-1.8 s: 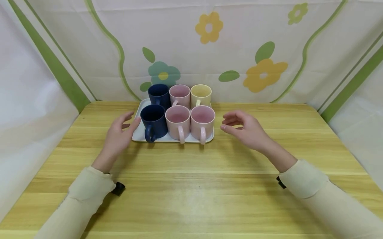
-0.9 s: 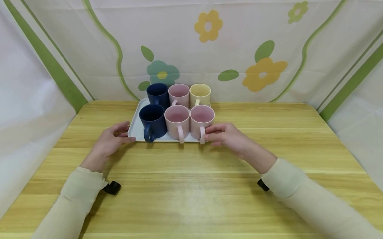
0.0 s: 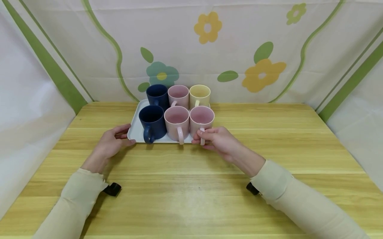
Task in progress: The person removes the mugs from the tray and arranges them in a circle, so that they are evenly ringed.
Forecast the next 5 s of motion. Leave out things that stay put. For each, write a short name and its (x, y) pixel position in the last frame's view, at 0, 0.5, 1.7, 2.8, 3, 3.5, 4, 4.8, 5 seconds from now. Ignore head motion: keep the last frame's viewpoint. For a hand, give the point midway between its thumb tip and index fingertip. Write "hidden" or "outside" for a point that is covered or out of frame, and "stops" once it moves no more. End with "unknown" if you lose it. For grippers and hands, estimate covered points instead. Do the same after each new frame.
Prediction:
pink mug: (202, 122) (202, 123) (225, 111) (246, 100) (247, 99) (251, 99) (253, 101) stops
right hand: (195, 135) (199, 136) (230, 123) (251, 108) (251, 106) (254, 104) (255, 103) (256, 104) (257, 106)

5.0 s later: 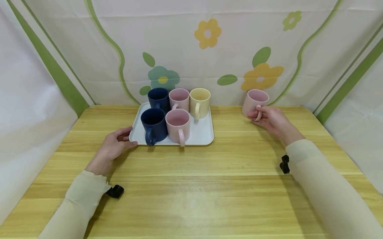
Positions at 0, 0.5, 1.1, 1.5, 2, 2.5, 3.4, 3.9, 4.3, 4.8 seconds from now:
right hand: (256, 109) (257, 108) (258, 110) (264, 104) (245, 103) (213, 114) (186, 134) (182, 139) (176, 141) (173, 138)

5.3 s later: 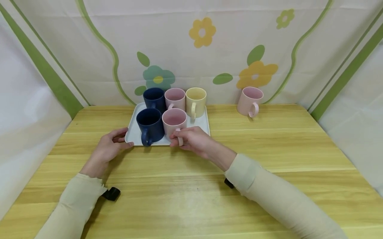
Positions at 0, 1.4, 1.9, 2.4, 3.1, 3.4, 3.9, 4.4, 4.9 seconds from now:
pink mug: (175, 125) (177, 126) (184, 121) (199, 116) (215, 113) (223, 113) (244, 112) (267, 109) (276, 108)
right hand: (171, 136) (181, 134) (189, 132) (203, 129) (220, 127) (229, 127) (251, 125) (275, 122) (285, 117)

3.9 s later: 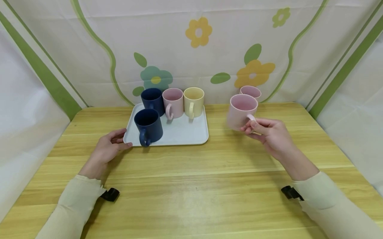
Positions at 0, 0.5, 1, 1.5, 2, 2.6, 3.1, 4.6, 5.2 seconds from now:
pink mug: (241, 112) (264, 108) (273, 107) (272, 110) (271, 111) (270, 110) (268, 107) stops
right hand: (248, 124) (272, 121) (282, 116) (280, 116) (281, 119) (282, 121) (277, 114) (265, 97) (221, 107)

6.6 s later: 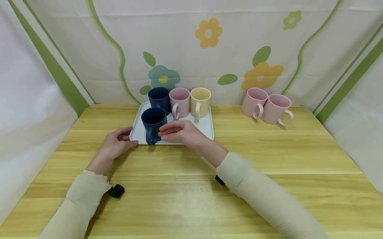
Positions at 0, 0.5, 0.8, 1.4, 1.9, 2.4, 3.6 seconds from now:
navy blue mug: (154, 124) (154, 124) (155, 124) (154, 125) (155, 124) (157, 121) (196, 113)
right hand: (160, 134) (151, 139) (144, 140) (146, 138) (150, 136) (153, 135) (194, 126)

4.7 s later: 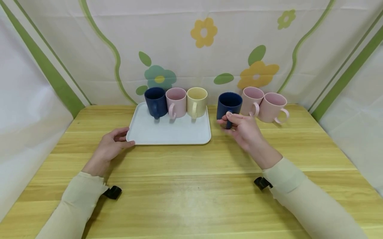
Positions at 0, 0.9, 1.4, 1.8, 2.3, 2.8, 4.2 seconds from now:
right hand: (225, 115) (230, 114) (225, 115) (224, 111) (225, 110) (229, 110) (202, 111)

